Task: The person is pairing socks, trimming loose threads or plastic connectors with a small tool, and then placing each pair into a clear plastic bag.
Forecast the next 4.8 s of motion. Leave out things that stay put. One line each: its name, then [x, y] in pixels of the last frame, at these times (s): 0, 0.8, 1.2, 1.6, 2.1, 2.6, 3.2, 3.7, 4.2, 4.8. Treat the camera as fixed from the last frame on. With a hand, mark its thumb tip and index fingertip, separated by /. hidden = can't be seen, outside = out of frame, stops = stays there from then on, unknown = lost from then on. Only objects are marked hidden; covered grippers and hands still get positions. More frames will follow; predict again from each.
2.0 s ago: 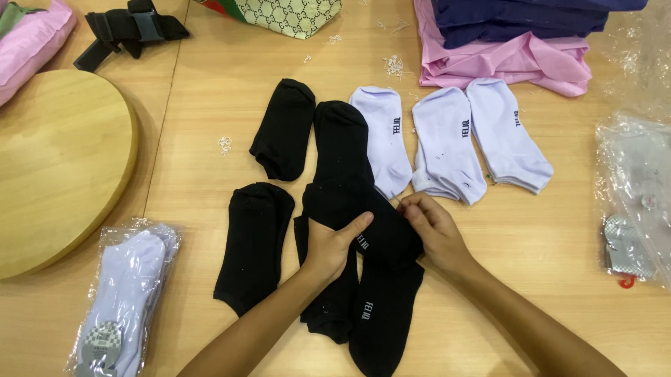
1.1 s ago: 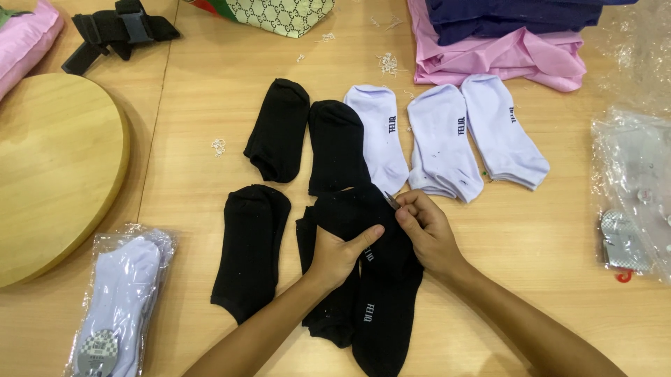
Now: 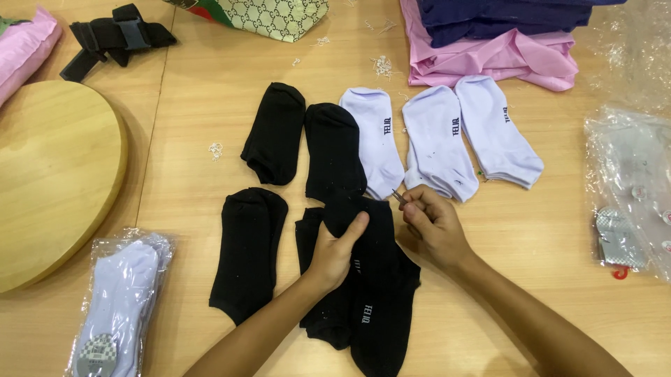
black ankle sock: [372, 243] [375, 248] [378, 251] [379, 257] [379, 257] [379, 259] [381, 262] [380, 264] [382, 266] [381, 271]
small thread snips: [407, 203] [407, 219] [407, 220] [406, 212] [404, 216] [402, 211] [405, 214] [404, 215] [402, 214] [406, 222]
left hand: [364, 218]/[369, 201] [376, 228]/[383, 224] [379, 230]/[386, 229] [382, 234]/[389, 236] [374, 219]/[381, 218] [376, 222]/[381, 214] [379, 224]/[386, 216] [373, 226]/[382, 222] [376, 228]/[384, 225] [386, 238]/[388, 244]
right hand: [407, 204]/[400, 207] [395, 219]/[396, 221] [396, 217]/[396, 223] [402, 207]/[399, 214] [398, 226]/[396, 211] [401, 212]/[395, 209] [401, 215]/[397, 216] [398, 219]/[397, 215] [398, 217]/[394, 215] [403, 222]/[403, 228]

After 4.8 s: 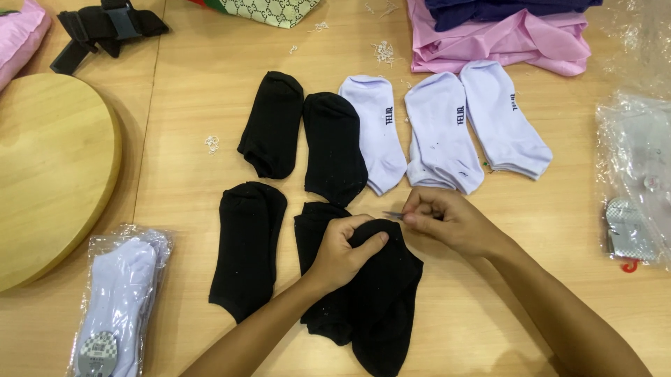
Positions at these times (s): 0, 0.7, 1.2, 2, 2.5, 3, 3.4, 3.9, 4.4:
small thread snips: [409, 217] [409, 224] [409, 225] [405, 228] [402, 235] [416, 218] [417, 221] [412, 227] [405, 231]
left hand: [388, 234]/[390, 240] [396, 240]/[396, 245] [396, 244]/[394, 248] [399, 251]/[394, 249] [399, 252]/[396, 246] [401, 250]/[397, 235] [388, 239]/[390, 232] [390, 242]/[392, 236] [391, 243]/[393, 235]
right hand: [406, 217]/[406, 223] [400, 228]/[403, 227] [400, 232]/[401, 231] [398, 237]/[399, 233] [395, 239]/[400, 239] [398, 235]/[398, 218] [407, 241]/[406, 226] [403, 230]/[409, 236] [398, 237]/[407, 236]

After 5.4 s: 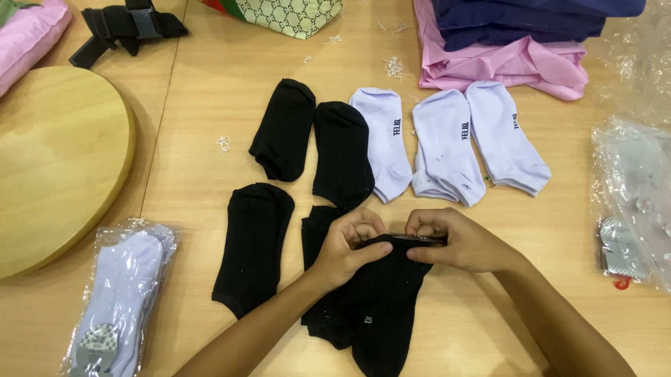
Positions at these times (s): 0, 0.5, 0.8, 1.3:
black ankle sock: [386, 270] [385, 243] [386, 245] [388, 251]
small thread snips: [417, 239] [420, 215] [416, 218] [417, 225]
left hand: [391, 248]/[386, 230] [392, 224]/[392, 225] [392, 230]/[392, 230] [394, 235]/[397, 227]
right hand: [408, 253]/[411, 245] [412, 220]/[409, 217] [414, 212]/[400, 215] [409, 224]/[405, 229]

